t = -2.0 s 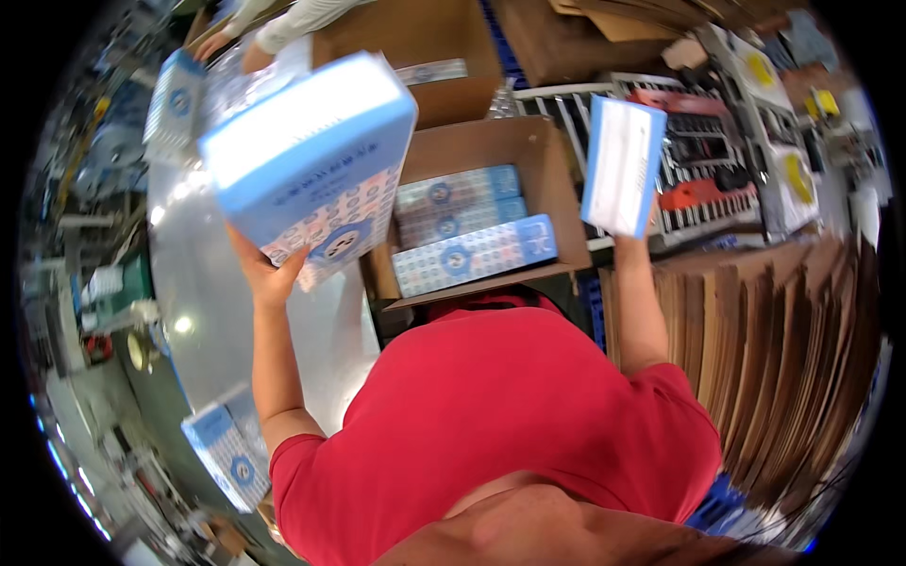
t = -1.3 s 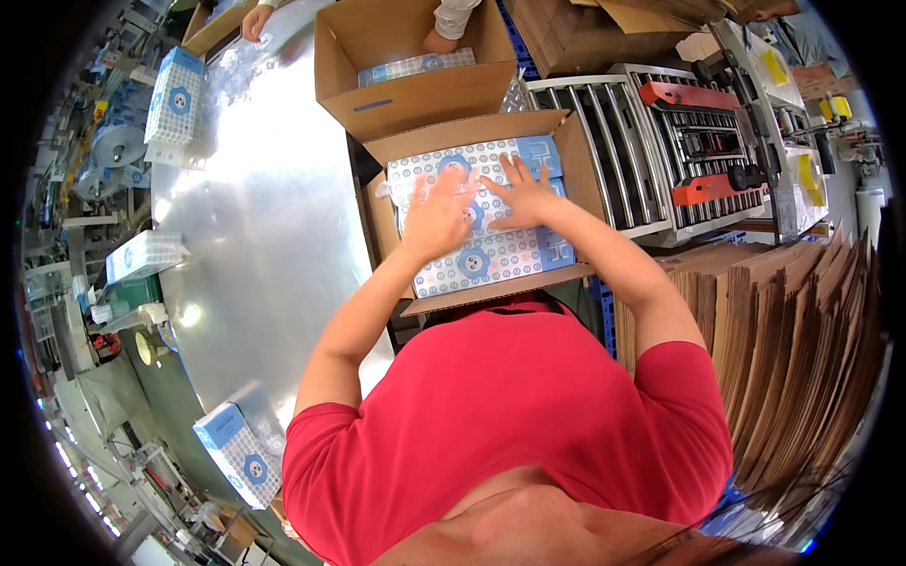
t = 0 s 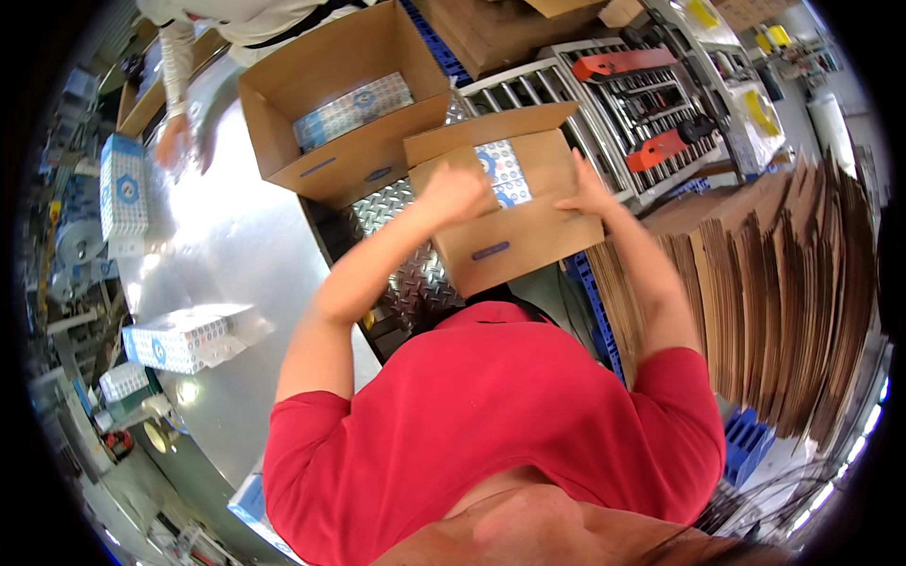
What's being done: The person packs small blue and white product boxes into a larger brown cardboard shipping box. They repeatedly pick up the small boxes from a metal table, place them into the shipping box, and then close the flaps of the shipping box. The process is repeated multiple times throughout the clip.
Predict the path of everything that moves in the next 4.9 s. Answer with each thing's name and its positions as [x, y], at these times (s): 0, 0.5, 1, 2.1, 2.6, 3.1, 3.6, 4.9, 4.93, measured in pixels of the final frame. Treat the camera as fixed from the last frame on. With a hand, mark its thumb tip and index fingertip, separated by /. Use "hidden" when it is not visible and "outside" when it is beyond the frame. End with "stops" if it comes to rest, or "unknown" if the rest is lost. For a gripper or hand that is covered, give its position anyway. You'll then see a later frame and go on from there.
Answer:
brown cardboard shipping box: [503, 202] [496, 197] [608, 95] [705, 111] hidden hidden hidden hidden hidden
brown cardboard shipping box: hidden hidden hidden [859, 275] [745, 242] [487, 193] [470, 236] [489, 187] [502, 187]
left hand: [478, 208]/[479, 190] [434, 219]/[401, 202] [582, 94]/[544, 76] [412, 247]/[404, 240] [607, 193]/[620, 185] [337, 285]/[331, 273] [362, 288]/[340, 291] [408, 266]/[407, 267] [416, 265]/[413, 259]
right hand: [559, 203]/[577, 149] [538, 167]/[554, 155] [612, 82]/[620, 66] [864, 267]/[870, 261] [590, 345]/[599, 331] [570, 248]/[591, 221] [607, 241]/[602, 229] [610, 147]/[592, 151] [612, 148]/[592, 151]

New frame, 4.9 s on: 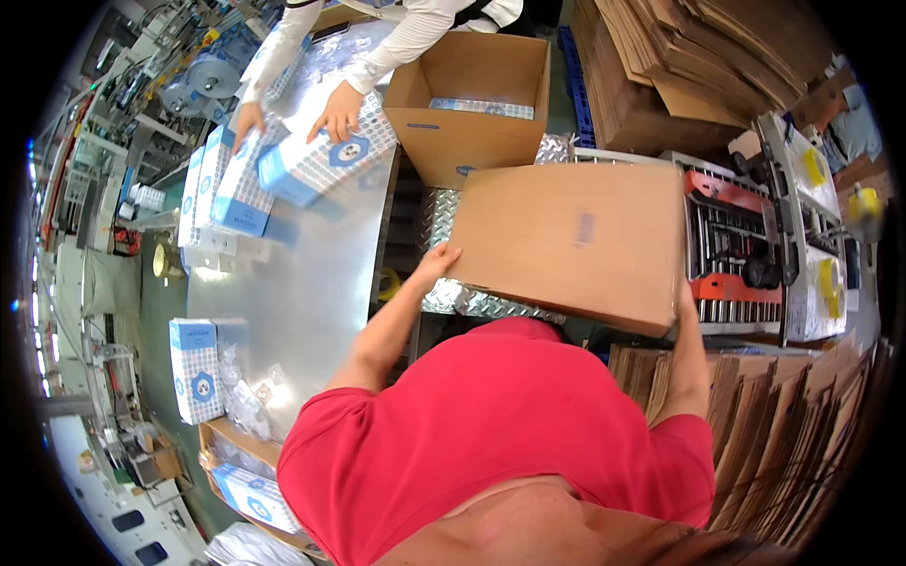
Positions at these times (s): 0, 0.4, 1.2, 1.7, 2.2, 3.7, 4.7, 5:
brown cardboard shipping box: [569, 243] [492, 219] [475, 223] [482, 238] stops
blue and white product box: hidden [199, 205] [199, 205] [211, 191] [267, 206] [644, 226] [448, 240] [440, 239]
blue and white product box: hidden hidden [170, 168] [170, 168] [200, 175] [437, 162] [473, 285] [473, 285]
blue and white product box: hidden hidden hidden [120, 193] [120, 193] [120, 193] [220, 181] [242, 169]
left hand: [458, 250]/[459, 248] [586, 294]/[589, 253] [388, 229]/[386, 221] [241, 198]/[237, 157] [226, 126]/[211, 131] [375, 218]/[372, 155] [232, 202]/[207, 187] [279, 221]/[273, 184]
right hand: [680, 261]/[663, 258] [620, 245]/[624, 216] [563, 235]/[566, 180] [450, 187]/[440, 140] [330, 206]/[299, 180] [642, 255]/[621, 231] [451, 249]/[441, 234] [345, 200]/[311, 169]

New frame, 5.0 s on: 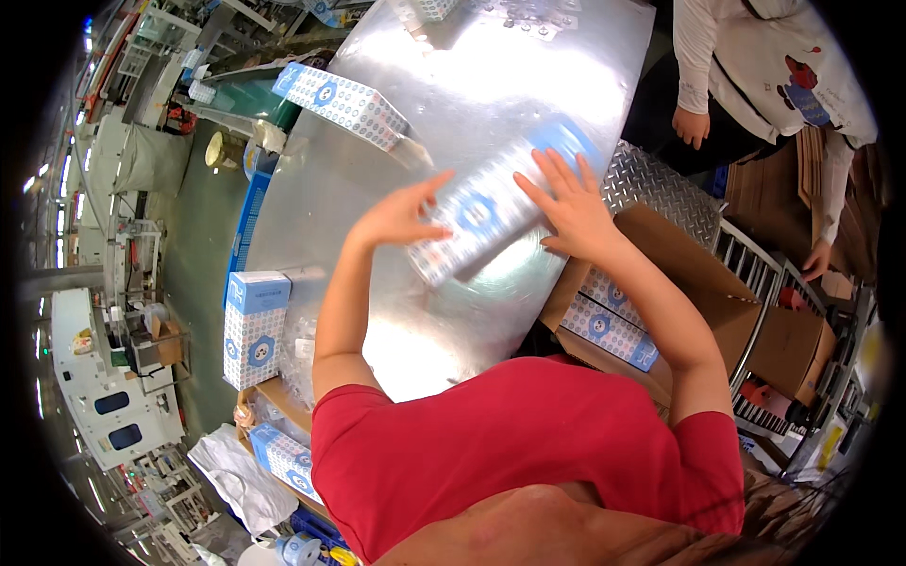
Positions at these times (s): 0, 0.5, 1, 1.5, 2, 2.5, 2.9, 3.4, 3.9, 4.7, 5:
blue and white product box: [498, 202] [493, 234] [595, 357] [768, 396] [682, 297] [614, 265] [635, 270] stops
blue and white product box: [341, 105] [377, 127] [465, 206] [693, 301] [615, 350] [623, 348] stops
small clear adhesive hook: hidden hidden hidden hidden hidden hidden hidden [317, 362] [308, 390] [625, 255] [611, 263]
small clear adhesive hook: hidden hidden hidden hidden hidden hidden hidden hidden [301, 390] [583, 260] [571, 272]
left hand: [437, 211]/[437, 155] [397, 179]/[399, 160] [467, 213]/[470, 148] [608, 313]/[647, 268] [614, 330]/[616, 313] [407, 372]/[383, 361] [336, 385]/[318, 371] [327, 386]/[307, 370] [301, 387]/[283, 379] [578, 270]/[577, 256] [563, 279]/[564, 270]
right hand: [547, 229]/[525, 178] [536, 242]/[497, 198] [583, 317]/[565, 272] [761, 401]/[760, 371] [682, 312]/[668, 279] [642, 282]/[624, 249] [646, 281]/[643, 260] [645, 286]/[636, 265] [651, 280]/[647, 266] [626, 270]/[622, 270] [605, 282]/[606, 269]

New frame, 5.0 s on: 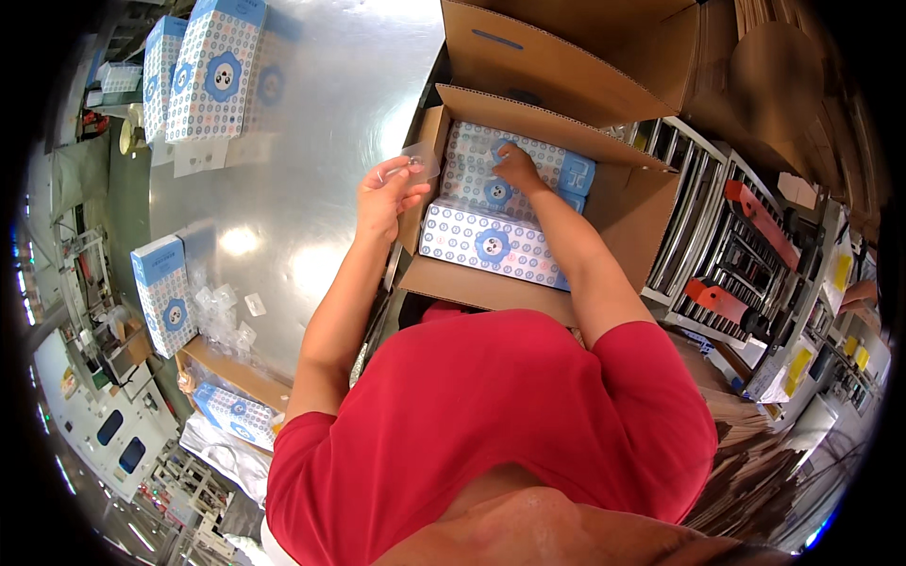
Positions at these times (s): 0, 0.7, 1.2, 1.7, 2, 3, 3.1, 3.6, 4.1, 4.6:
small clear adhesive hook: [418, 163] [448, 170] [414, 185] hidden hidden hidden hidden hidden hidden hidden
blue and white product box: [217, 69] [217, 69] [217, 69] [217, 69] [220, 66] [286, 189] [297, 196] [715, 255] [606, 157] [542, 162]
blue and white product box: [161, 76] [161, 76] [161, 76] [161, 76] [161, 76] [229, 164] [234, 175] [360, 110] [463, 189] [522, 211]
left hand: [407, 172]/[410, 162] [439, 174]/[439, 164] [407, 175]/[411, 171] [305, 127]/[281, 105] [226, 82]/[201, 56] [225, 230]/[210, 179] [235, 225]/[216, 170] [312, 180]/[265, 112] [522, 205]/[522, 184] [465, 149]/[470, 114]
right hand: [493, 172]/[495, 157] [482, 130]/[488, 147] [469, 164]/[472, 162] [528, 170]/[508, 153] [472, 148]/[461, 132] [305, 196]/[251, 202] [308, 209]/[251, 224] [731, 311]/[724, 271] [630, 292]/[677, 228] [581, 213]/[609, 166]

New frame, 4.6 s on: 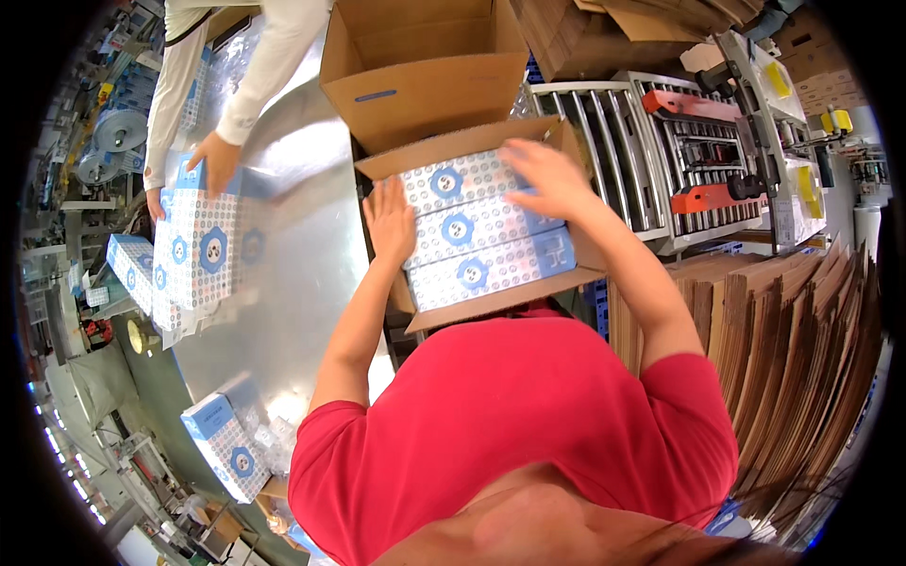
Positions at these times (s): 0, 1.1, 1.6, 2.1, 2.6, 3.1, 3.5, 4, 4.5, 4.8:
brown cardboard shipping box: [481, 226] [544, 196] [543, 192] [689, 130] [725, 147] [725, 147] [725, 147] hidden hidden hidden
blue and white product box: [467, 180] [542, 155] hidden hidden hidden hidden hidden hidden hidden hidden
brown cardboard shipping box: hidden hidden hidden hidden hidden [858, 369] [827, 385] [626, 169] [631, 218] [537, 220]
left hand: [413, 209]/[401, 181] [508, 192]/[520, 162] [477, 201]/[455, 179] [644, 131]/[613, 104] [622, 188]/[619, 184] [428, 282]/[423, 269] [622, 240]/[636, 255] [408, 146]/[413, 128] [425, 176]/[412, 168] [323, 197]/[306, 200]
right hand: [520, 198]/[516, 150] [591, 221]/[610, 163] [593, 176]/[608, 169] [689, 126]/[698, 112] [696, 232]/[701, 220] [877, 321]/[881, 313] [711, 354]/[725, 337] [552, 284]/[565, 250] [604, 231]/[615, 202] [591, 278]/[587, 263]

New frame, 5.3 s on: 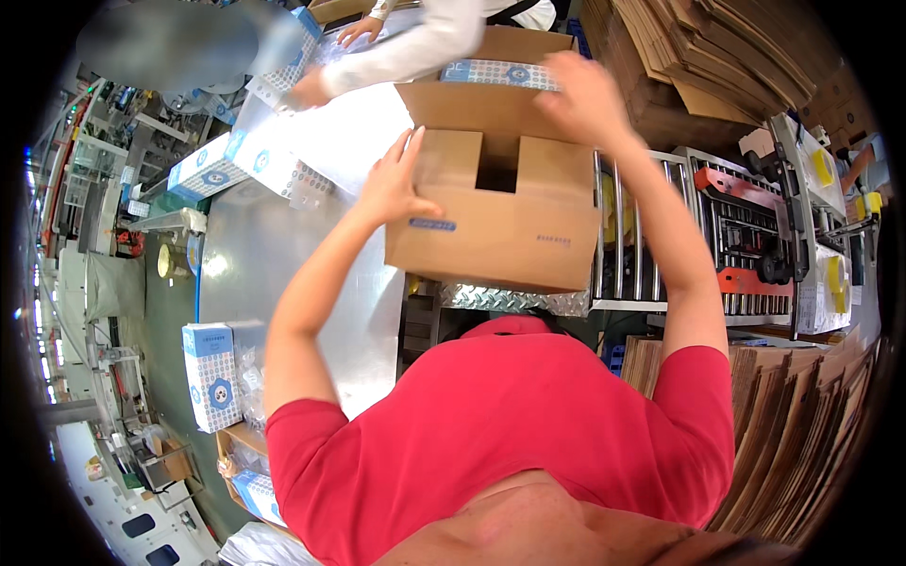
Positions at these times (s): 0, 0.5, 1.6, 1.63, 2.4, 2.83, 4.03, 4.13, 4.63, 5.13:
brown cardboard shipping box: [493, 191] [569, 220] [573, 238] [570, 239] [496, 196] stops
blue and white product box: [210, 170] [210, 170] [210, 170] [210, 170] [172, 169] [277, 198] [270, 215] [265, 221] [612, 127] [664, 195]
blue and white product box: hidden hidden hidden hidden [118, 193] [118, 193] [118, 193] [118, 193] [319, 182] [499, 190]
left hand: [432, 208]/[419, 132] [471, 237]/[468, 243] [491, 257]/[493, 249] [490, 256]/[489, 250] [258, 139]/[245, 140] [369, 239]/[374, 215] [292, 320]/[292, 317] [266, 309]/[258, 297] [320, 218]/[295, 174] [486, 259]/[518, 212]
right hand: [540, 122]/[545, 103] [688, 232]/[682, 227] [655, 242]/[650, 227] [655, 241]/[649, 225] [546, 210]/[539, 175] [397, 188]/[355, 179] [389, 226]/[342, 213] [386, 228]/[343, 220] [639, 183]/[629, 151] [690, 223]/[667, 198]

